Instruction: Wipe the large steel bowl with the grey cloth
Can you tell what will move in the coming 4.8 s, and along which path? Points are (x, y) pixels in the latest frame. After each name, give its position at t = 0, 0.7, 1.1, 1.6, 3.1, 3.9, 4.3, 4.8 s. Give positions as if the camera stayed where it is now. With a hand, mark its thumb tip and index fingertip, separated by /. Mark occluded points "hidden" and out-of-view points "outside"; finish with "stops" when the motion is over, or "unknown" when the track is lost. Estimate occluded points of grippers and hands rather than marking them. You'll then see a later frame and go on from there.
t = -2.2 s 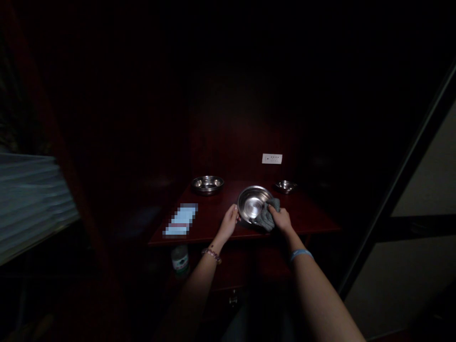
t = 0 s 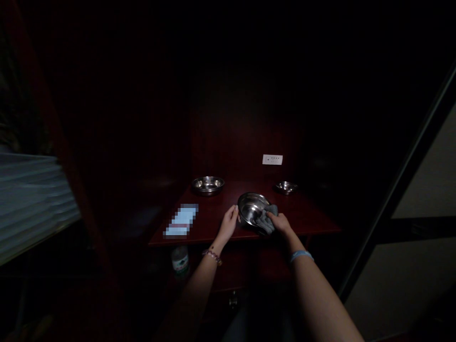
large steel bowl: (254, 209) (254, 209) (254, 209) (254, 209) (260, 202) (259, 202) stops
right hand: (267, 213)/(269, 219) (268, 214)/(270, 218) (267, 213)/(269, 218) (267, 213)/(270, 218) (275, 205)/(276, 212) stops

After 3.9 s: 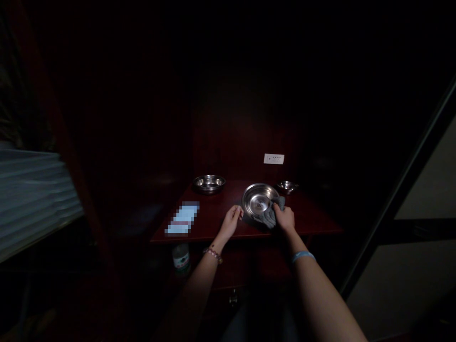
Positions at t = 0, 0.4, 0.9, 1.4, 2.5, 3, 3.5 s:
grey cloth: (270, 214) (270, 214) (270, 215) (267, 212) (259, 203) stops
right hand: (275, 205)/(276, 211) (275, 205)/(276, 211) (274, 205)/(275, 212) (272, 202)/(271, 209) (259, 210)/(261, 196) (248, 215)/(252, 198) (244, 210)/(256, 203)

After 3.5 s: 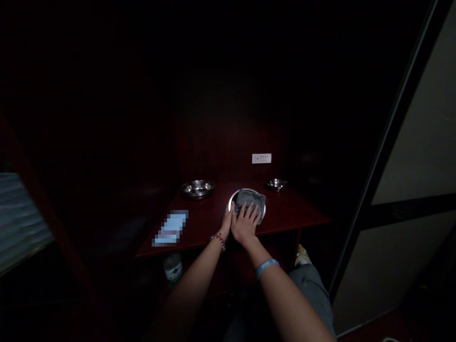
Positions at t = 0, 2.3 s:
right hand: (234, 212)/(246, 204) (242, 209)/(246, 216)

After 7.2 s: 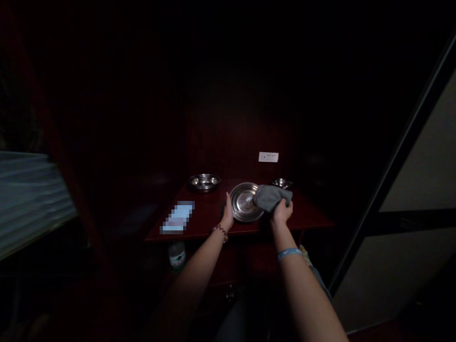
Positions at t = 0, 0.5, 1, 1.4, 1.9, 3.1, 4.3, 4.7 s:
large steel bowl: hidden hidden (248, 202) (248, 202) (253, 196) (255, 197) (260, 211) (255, 199)
right hand: (284, 201)/(285, 198) (273, 203)/(274, 202) (265, 196)/(265, 197) (264, 200)/(263, 199) (264, 202)/(267, 200) (269, 201)/(270, 196) (274, 204)/(271, 199) (272, 201)/(272, 194)

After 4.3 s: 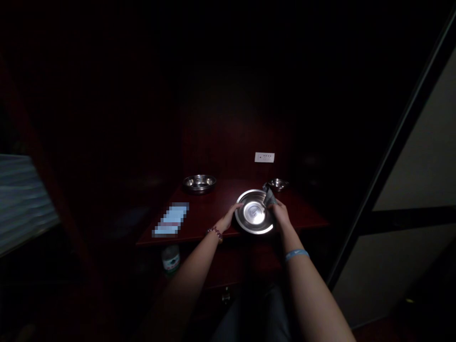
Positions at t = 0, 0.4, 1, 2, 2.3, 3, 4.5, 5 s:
large steel bowl: (255, 212) (251, 199) (246, 201) (244, 199) (243, 199) (244, 198) (248, 205) (247, 200)
grey cloth: (269, 197) (270, 196) (261, 206) (257, 206) (256, 206) (257, 201) (265, 198) (265, 203)
left hand: (240, 204)/(245, 206) (240, 200)/(244, 199) (235, 198)/(241, 197) (237, 199)/(241, 197) (236, 197)/(240, 196) (233, 197)/(239, 195) (233, 197)/(241, 196) (243, 203)/(246, 201)
right hand: (269, 205)/(266, 199) (267, 201)/(267, 195) (256, 205)/(258, 202) unknown

